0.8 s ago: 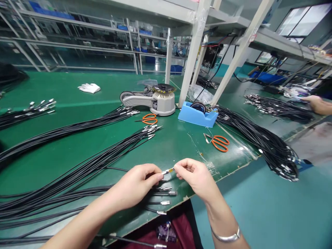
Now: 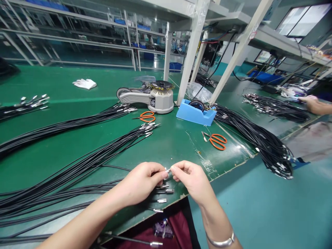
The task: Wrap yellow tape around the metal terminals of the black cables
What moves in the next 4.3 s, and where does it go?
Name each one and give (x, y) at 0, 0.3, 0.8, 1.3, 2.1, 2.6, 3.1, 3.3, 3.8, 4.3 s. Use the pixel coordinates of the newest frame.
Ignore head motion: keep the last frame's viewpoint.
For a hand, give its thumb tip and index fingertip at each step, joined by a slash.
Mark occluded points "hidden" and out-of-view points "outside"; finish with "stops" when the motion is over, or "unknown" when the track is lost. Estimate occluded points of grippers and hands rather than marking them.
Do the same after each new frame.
black cable with metal terminal: (167, 172) (167, 172) (155, 174) stops
black cable with metal terminal: hidden hidden (137, 139) (145, 139) (145, 137) (142, 136) (140, 135) (141, 137) (142, 136) (138, 135)
left hand: (168, 173)/(163, 186) (168, 174)/(164, 187) (134, 140)/(135, 141) (142, 139)/(145, 143) (144, 136)/(149, 140) (140, 137)/(145, 139) (138, 138)/(142, 140) (140, 138)/(142, 140) (139, 136)/(143, 141) (135, 139)/(140, 138)
right hand: (171, 167)/(171, 172) (170, 169)/(171, 174) (174, 159)/(173, 166) (151, 132)/(148, 132) (161, 102)/(159, 109) (160, 90)/(159, 93) (160, 89)/(161, 91) (164, 92)/(163, 94) (161, 88)/(160, 92) unknown

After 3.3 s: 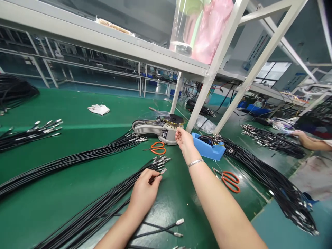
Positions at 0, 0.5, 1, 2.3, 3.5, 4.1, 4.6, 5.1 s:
black cable with metal terminal: (160, 174) (161, 172) (159, 174) (172, 186) (170, 189) (175, 193) (176, 196) (178, 195)
left hand: (159, 175)/(161, 178) (159, 173)/(160, 179) (157, 179)/(160, 176) (169, 193)/(173, 190) (175, 192)/(173, 194) (175, 196)/(177, 197) (172, 201)/(177, 205) (170, 202)/(180, 202)

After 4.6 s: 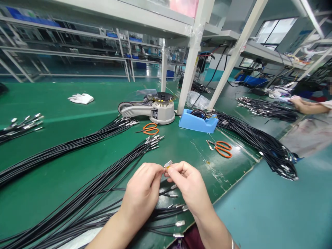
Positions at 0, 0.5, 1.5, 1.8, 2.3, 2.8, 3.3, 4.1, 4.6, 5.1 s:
left hand: (160, 172)/(165, 175) (158, 174)/(167, 172) (159, 174)/(168, 165) (162, 171)/(163, 170) (161, 169)/(163, 173) (162, 171)/(163, 177) (165, 169)/(162, 182) (165, 170)/(163, 180) (164, 170)/(163, 179) (163, 171)/(162, 182)

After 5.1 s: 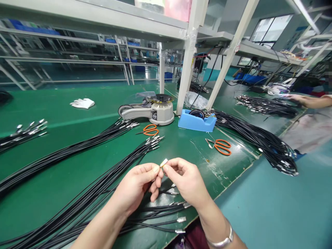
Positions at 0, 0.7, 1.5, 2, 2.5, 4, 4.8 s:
black cable with metal terminal: (160, 167) (166, 176) (167, 181) (169, 183) (173, 183) (168, 189) (168, 189)
piece of yellow tape: (161, 166) (167, 175) (172, 179) (176, 180) (177, 182) hidden hidden
left hand: (163, 169)/(162, 180) (168, 177)/(164, 190) (166, 168)/(171, 172) (173, 185)/(172, 194) (178, 184)/(178, 195) (154, 160)/(157, 159) (152, 159)/(154, 160)
right hand: (165, 167)/(164, 170) (174, 172)/(169, 167) (177, 175)/(180, 180) (180, 176)/(183, 182) (181, 179)/(182, 184) (159, 144)/(155, 145) (157, 148)/(160, 152)

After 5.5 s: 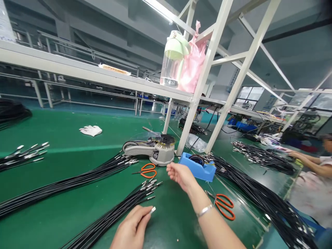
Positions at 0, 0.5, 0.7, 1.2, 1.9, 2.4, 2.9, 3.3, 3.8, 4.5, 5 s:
black cable with metal terminal: (150, 212) (150, 216) (149, 211) (153, 212) (154, 215) (157, 212) (155, 214) (155, 213) (154, 215) (156, 217) (156, 218)
piece of yellow tape: hidden (170, 146) (171, 145) (158, 217) (157, 213) (158, 213) (158, 213) (159, 215) (158, 212) (158, 215) (159, 215)
left hand: (151, 213)/(156, 213) (152, 215)/(155, 217) (149, 214)/(152, 211) (150, 219)/(153, 219) (149, 221)/(157, 223) (151, 222)/(159, 216) (154, 219)/(157, 221) (151, 219)/(156, 220) (152, 221)/(156, 220) (156, 219)/(156, 230) (159, 219)/(154, 234)
right hand: (169, 161)/(167, 168) (171, 143)/(170, 144) (173, 141)/(172, 142) (160, 220)/(157, 223) (160, 218)/(155, 221) (159, 217)/(155, 221) (160, 215)/(157, 218) (163, 220)/(159, 215) (161, 217)/(158, 221) (163, 219)/(159, 222) (163, 218)/(160, 221)

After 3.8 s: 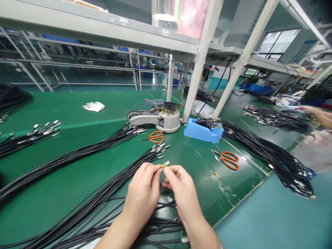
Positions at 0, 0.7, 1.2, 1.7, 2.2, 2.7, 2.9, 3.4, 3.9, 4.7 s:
black cable with metal terminal: (161, 167) (163, 169) (163, 169) (163, 170) (163, 173) (167, 192) (173, 189) (182, 189) (173, 198) (178, 199)
piece of yellow tape: (164, 165) (165, 168) (165, 167) (165, 168) (165, 171) (169, 190) (176, 188) (178, 191) (180, 194) (183, 196)
left hand: (160, 172)/(163, 171) (163, 170)/(164, 177) (166, 170)/(163, 180) (165, 171)/(164, 180) (165, 175)/(164, 184) (168, 192)/(165, 205) (175, 188)/(168, 200) (185, 193)/(180, 206) (171, 199)/(171, 190) (184, 201)/(177, 212)
right hand: (167, 168)/(166, 172) (169, 170)/(167, 173) (169, 169)/(167, 172) (169, 171)/(167, 173) (168, 173)/(168, 176) (176, 192)/(170, 191) (181, 182)/(181, 184) (184, 190)/(182, 188) (185, 192)/(187, 197) (187, 194)/(187, 198)

